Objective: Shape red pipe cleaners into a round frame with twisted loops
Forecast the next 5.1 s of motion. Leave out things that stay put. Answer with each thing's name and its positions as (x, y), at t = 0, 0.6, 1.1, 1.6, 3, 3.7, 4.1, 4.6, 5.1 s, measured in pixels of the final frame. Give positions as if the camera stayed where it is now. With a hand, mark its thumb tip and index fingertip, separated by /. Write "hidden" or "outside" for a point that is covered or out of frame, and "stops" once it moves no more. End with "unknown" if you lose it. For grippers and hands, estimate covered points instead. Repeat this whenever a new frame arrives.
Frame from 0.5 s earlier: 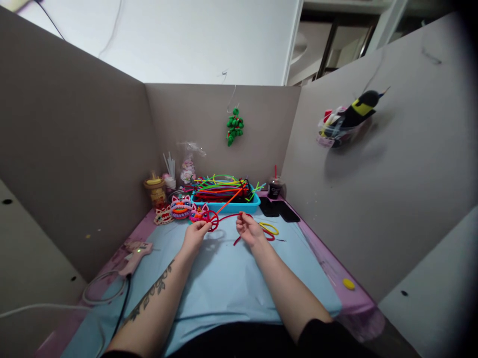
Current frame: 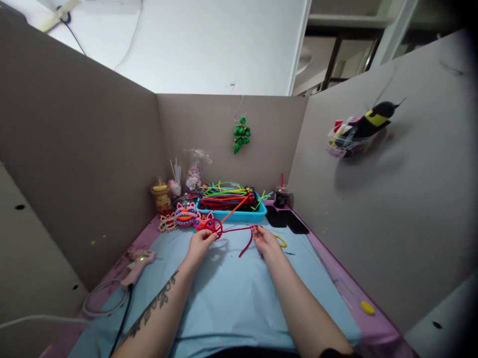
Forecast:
red pipe cleaner round frame: (217, 229) (212, 228) (222, 236) (223, 237) (227, 240) (225, 236) (226, 239) (226, 240) (225, 235)

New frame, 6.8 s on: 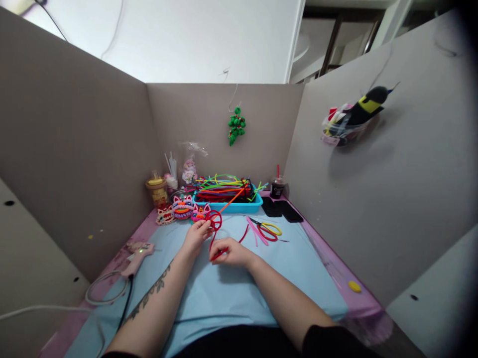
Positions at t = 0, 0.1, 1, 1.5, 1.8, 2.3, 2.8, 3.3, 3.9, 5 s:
red pipe cleaner round frame: (214, 222) (214, 222) (219, 220) (221, 223) (221, 224) (218, 223) (217, 219) (218, 227) (222, 233) (222, 225)
left hand: (211, 222)/(209, 227) (211, 222)/(208, 226) (217, 226)/(215, 228) (216, 225)/(216, 225) (215, 225)/(215, 225) (215, 225)/(213, 226) (215, 226)/(213, 227) (217, 229)/(215, 232) (222, 236)/(220, 239) (222, 229)/(220, 233)
right hand: (211, 261)/(209, 262) (212, 263)/(207, 262) (225, 230)/(220, 227) (226, 232)/(218, 226) (225, 234)/(217, 226) (221, 236)/(214, 226) (223, 235)/(219, 228) (221, 235)/(219, 229) (226, 228)/(227, 233) (226, 224)/(224, 228)

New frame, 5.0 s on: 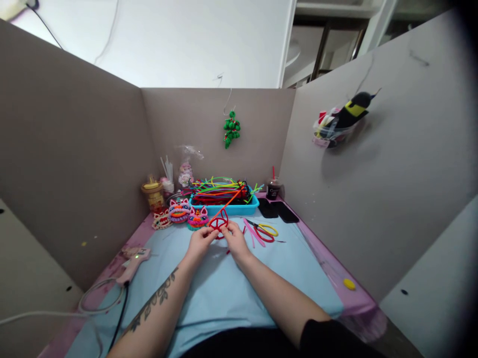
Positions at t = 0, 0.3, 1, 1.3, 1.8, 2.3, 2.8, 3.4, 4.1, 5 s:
right hand: (223, 227)/(221, 230) (222, 228)/(221, 230) (223, 228)/(223, 229) (238, 220)/(240, 211) (239, 222)/(235, 222) (237, 222)/(234, 220) (230, 227)/(226, 225) (233, 225)/(229, 222) (226, 227)/(225, 228) (228, 229)/(228, 220)

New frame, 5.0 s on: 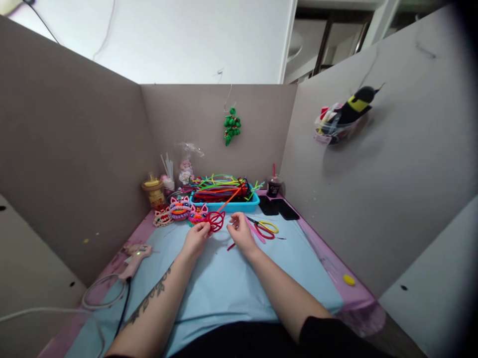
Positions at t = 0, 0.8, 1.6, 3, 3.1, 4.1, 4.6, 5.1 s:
left hand: (211, 224)/(210, 228) (212, 224)/(210, 227) (213, 224)/(212, 229) (219, 230)/(217, 233) (219, 230)/(217, 233) (211, 224)/(209, 228) (218, 229)/(217, 231) (219, 230)/(217, 233)
right hand: (229, 226)/(229, 218) (217, 236)/(211, 231) (221, 229)/(218, 226) (222, 230)/(221, 233) (221, 230)/(220, 233) (231, 235)/(225, 231) (221, 230)/(219, 230) (222, 230)/(221, 233)

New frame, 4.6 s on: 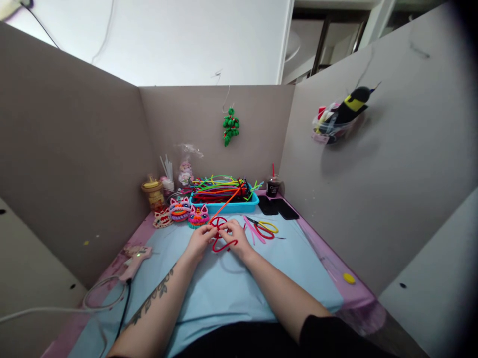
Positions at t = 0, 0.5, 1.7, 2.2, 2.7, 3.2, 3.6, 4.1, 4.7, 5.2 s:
left hand: (217, 229)/(217, 232) (219, 231)/(217, 234) (219, 231)/(217, 235) (217, 229)/(216, 233) (220, 232)/(217, 237) (212, 225)/(211, 224) (219, 230)/(218, 229) (219, 228)/(214, 227) (219, 228)/(213, 221) (216, 227)/(212, 221)
right hand: (220, 231)/(219, 231) (221, 230)/(221, 234) (223, 230)/(223, 233) (221, 230)/(221, 228) (223, 228)/(223, 229) (224, 224)/(222, 228) (227, 222)/(226, 226) (224, 225)/(227, 229) (221, 228)/(222, 230) (222, 229)/(223, 229)

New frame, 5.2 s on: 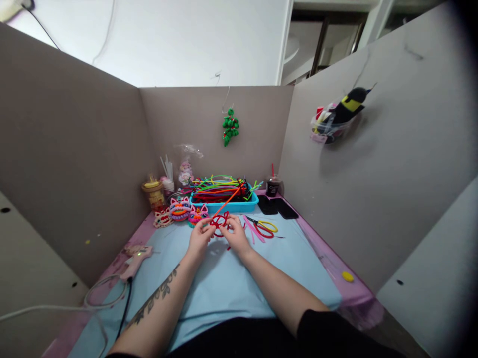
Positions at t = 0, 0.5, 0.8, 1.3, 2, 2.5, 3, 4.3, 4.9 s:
red pipe cleaner round frame: (220, 225) (219, 225) (219, 227) (219, 227) (226, 237) (224, 234) (216, 226) stops
left hand: (216, 226)/(212, 220) (217, 227)/(211, 222) (218, 228)/(211, 224) (219, 229)/(213, 224) (224, 235)/(220, 230) (220, 231)/(215, 226) (214, 225)/(209, 221) stops
right hand: (222, 228)/(223, 228) (222, 226)/(223, 227) (224, 226)/(225, 227) (223, 225)/(224, 228) (229, 223)/(226, 218) (237, 218)/(235, 216) (225, 223)/(227, 224) (217, 235)/(219, 232) (215, 236)/(214, 234)

